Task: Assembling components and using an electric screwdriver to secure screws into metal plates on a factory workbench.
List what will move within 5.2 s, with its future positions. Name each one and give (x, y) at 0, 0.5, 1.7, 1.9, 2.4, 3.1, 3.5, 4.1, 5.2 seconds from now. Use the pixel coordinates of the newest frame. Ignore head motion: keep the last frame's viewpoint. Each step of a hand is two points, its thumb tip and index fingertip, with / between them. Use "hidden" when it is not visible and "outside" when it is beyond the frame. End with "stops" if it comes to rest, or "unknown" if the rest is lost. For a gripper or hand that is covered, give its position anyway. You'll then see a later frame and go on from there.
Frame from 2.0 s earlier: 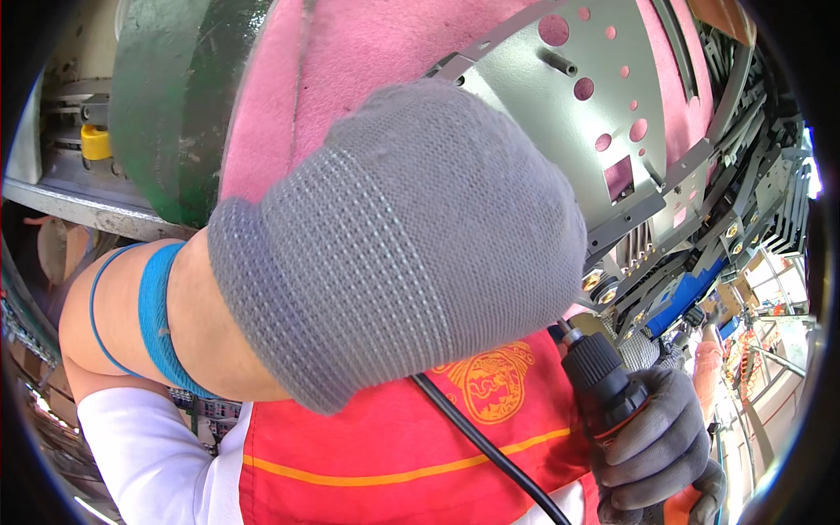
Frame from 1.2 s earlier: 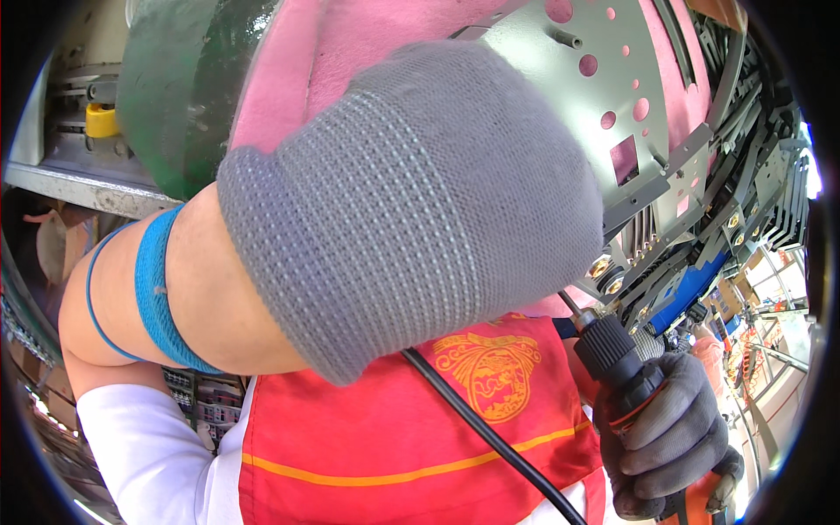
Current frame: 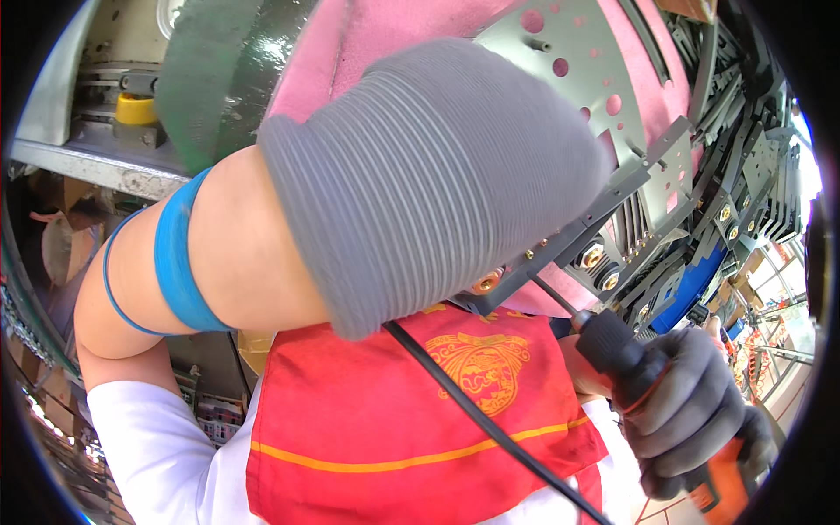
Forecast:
orange and black electric screwdriver: (656, 400) (731, 407) (741, 409) (737, 391) (745, 320) (740, 262) (747, 341) (785, 324) (763, 304)
gray vented metal panel with brass sockets: (551, 144) (551, 144) (551, 144) (532, 155) (587, 158) (584, 157) (603, 170) (623, 145) (592, 146)
small brass screw: hidden hidden (613, 221) (601, 208) (568, 161) hidden hidden hidden hidden
small brass screw: hidden hidden hidden hidden hidden hidden hidden (537, 72) (568, 112)
left hand: (468, 178)/(492, 144) (634, 161)/(614, 206) (387, 151)/(390, 47) (409, 182)/(421, 90) (495, 154)/(502, 102) (502, 174)/(495, 126) (501, 151)/(511, 113) (556, 9)/(544, 121) (505, 177)/(496, 99)

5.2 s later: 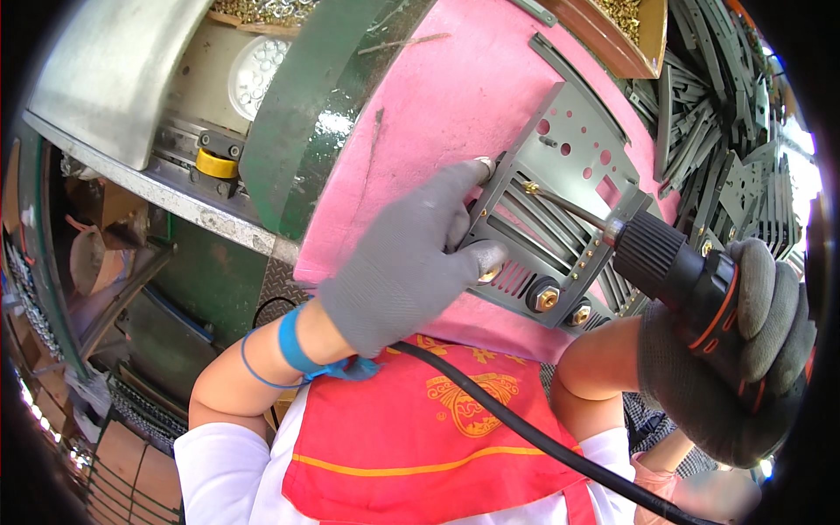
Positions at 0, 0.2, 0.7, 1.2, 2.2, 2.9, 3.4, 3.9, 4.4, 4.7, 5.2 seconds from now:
orange and black electric screwdriver: (715, 304) (700, 293) (667, 266) (629, 243) (707, 315) (705, 320) (708, 268) (685, 245) (655, 236) (725, 297) (719, 307)
gray vented metal panel with brass sockets: (551, 210) (549, 214) (542, 218) (543, 221) (551, 218) (551, 218) (549, 218) (547, 216) (541, 221) stops
small brass screw: (530, 188) (520, 200) (499, 202) hidden hidden hidden hidden hidden hidden hidden hidden
small brass screw: hidden hidden hidden hidden hidden hidden (526, 187) (507, 189) hidden hidden hidden
left hand: (486, 239)/(482, 182) (480, 233)/(481, 169) (482, 232)/(482, 186) (494, 240)/(487, 193) (494, 148)/(515, 197) (519, 147)/(529, 190) (488, 222)/(487, 165) (489, 219)/(494, 172) (488, 217)/(499, 193) (487, 155)/(513, 173) (506, 133)/(535, 194)
right hand: (777, 407)/(771, 392) (775, 396)/(763, 378) (765, 353)/(741, 332) (704, 354)/(700, 309) (767, 431)/(770, 394) (763, 442)/(766, 395) (785, 357)/(761, 342) (772, 308)/(745, 312) (725, 357)/(708, 310) unknown

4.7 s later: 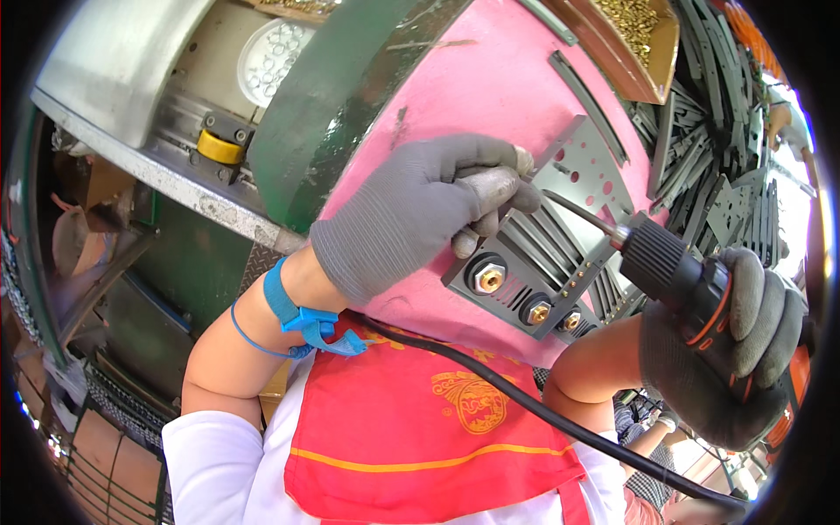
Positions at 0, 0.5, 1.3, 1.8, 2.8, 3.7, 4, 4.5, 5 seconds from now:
orange and black electric screwdriver: (715, 308) (710, 317) (676, 241) (728, 356) (682, 398) (672, 361) (670, 359) (661, 353) (658, 349)
gray vented metal panel with brass sockets: (549, 230) (549, 230) (550, 231) (524, 196) (466, 163) stops
left hand: (506, 163)/(523, 182) (529, 146)/(543, 204) (511, 219)/(512, 173) (454, 173)/(447, 124) (638, 288)/(618, 310) (560, 302)/(573, 249) (562, 298)/(572, 262) (558, 303)/(558, 275) (563, 305)/(557, 279)

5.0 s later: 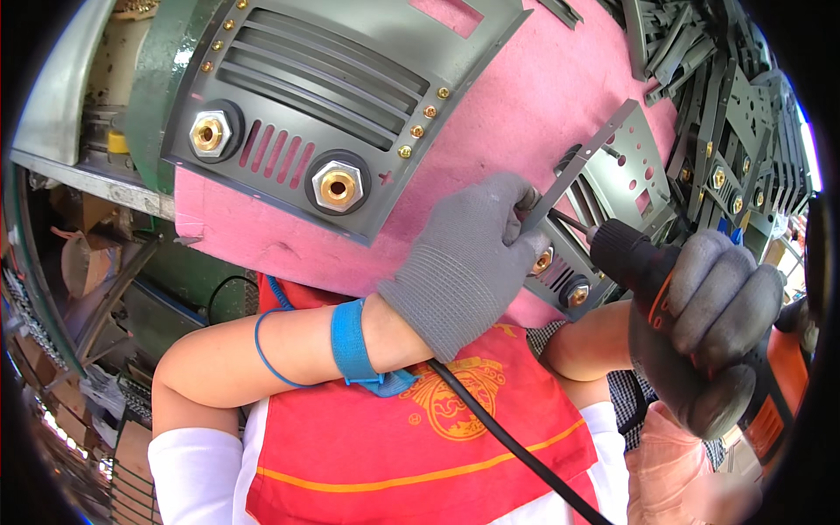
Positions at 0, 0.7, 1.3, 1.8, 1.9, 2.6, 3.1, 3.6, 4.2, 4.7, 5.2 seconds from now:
orange and black electric screwdriver: (682, 302) (718, 340) (714, 338) (717, 320) (717, 310) (709, 293) (698, 278) (705, 284) (701, 294) (736, 342) (724, 343)
small brass screw: hidden hidden hidden (599, 198) (597, 190) (580, 191) hidden hidden hidden hidden hidden
left hand: (536, 239)/(524, 203) (571, 165)/(579, 177) (594, 167)/(594, 205) (537, 222)/(550, 158) (533, 224)/(545, 160) (539, 213)/(551, 169) (545, 212)/(546, 175) (525, 168)/(553, 160) (525, 204)/(538, 188) (588, 158)/(583, 196) (611, 150)/(598, 215)
right hand: (724, 401)/(781, 337) (746, 445)/(757, 413) (744, 443)/(764, 401) (750, 422)/(762, 385) (753, 412)/(761, 377) (758, 392)/(756, 358) (751, 366)/(736, 333) (757, 360)/(744, 327) (708, 399)/(713, 349) (752, 438)/(753, 411) (749, 436)/(766, 402)

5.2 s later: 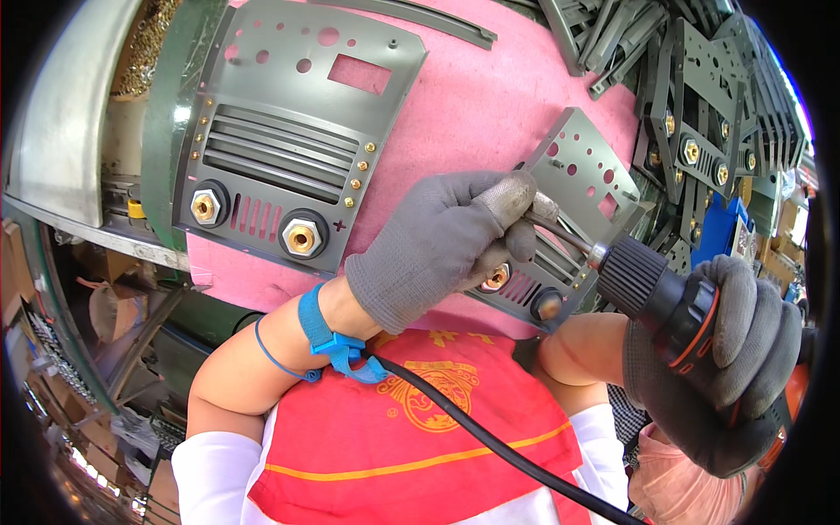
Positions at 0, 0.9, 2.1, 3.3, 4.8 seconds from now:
orange and black electric screwdriver: (698, 331) (705, 293) (682, 280) (687, 325) (708, 285)
left hand: (526, 160)/(544, 223) (505, 231)/(510, 168) (486, 196)/(502, 184) (508, 158)/(532, 188) (525, 213)/(521, 171)
right hand: (741, 432)/(762, 389) (755, 387)/(759, 343) (700, 372)/(700, 330) (734, 452)/(757, 400) (751, 424)/(755, 362)

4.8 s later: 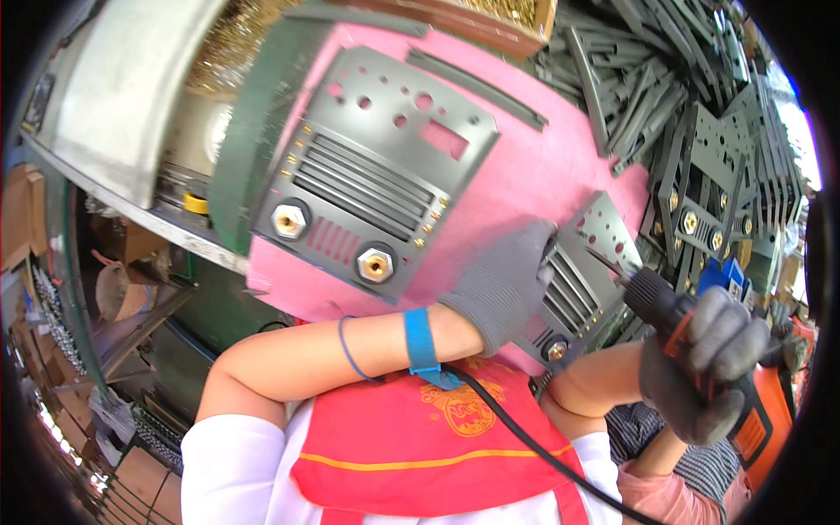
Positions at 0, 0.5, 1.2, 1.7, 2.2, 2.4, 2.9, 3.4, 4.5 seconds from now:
orange and black electric screwdriver: (696, 335) (739, 203) (796, 221) stops
gray vented metal panel with brass sockets: (371, 171) (371, 171) (365, 149) (596, 310) (641, 330) (639, 318) (652, 332) stops
gray vented metal panel with brass sockets: (577, 282) (652, 343) (652, 343) (652, 343) (652, 343) (652, 343) hidden hidden hidden
narrow gray metal strip: (479, 87) (479, 87) (479, 87) (479, 87) (479, 87) (479, 87) (479, 87) (480, 93) (404, 144)
bunch of gray metal strips: hidden hidden hidden hidden hidden hidden (650, 126) (638, 102) (490, 196)
left hand: (549, 268)/(549, 233) (534, 36)/(530, 15) (281, 152)/(288, 120) (551, 349)/(570, 273) (629, 330)/(636, 295) (586, 284)/(603, 260) (364, 60)/(366, 16) (475, 142)/(513, 117) (378, 238)/(403, 201)
right hand: (721, 423)/(722, 379) (606, 300)/(637, 278) (410, 205)/(470, 146) (615, 383)/(638, 347) (652, 374)/(660, 358) (659, 366)/(667, 351) (617, 214)/(627, 159) (615, 134)/(608, 106) (568, 225)/(568, 191)

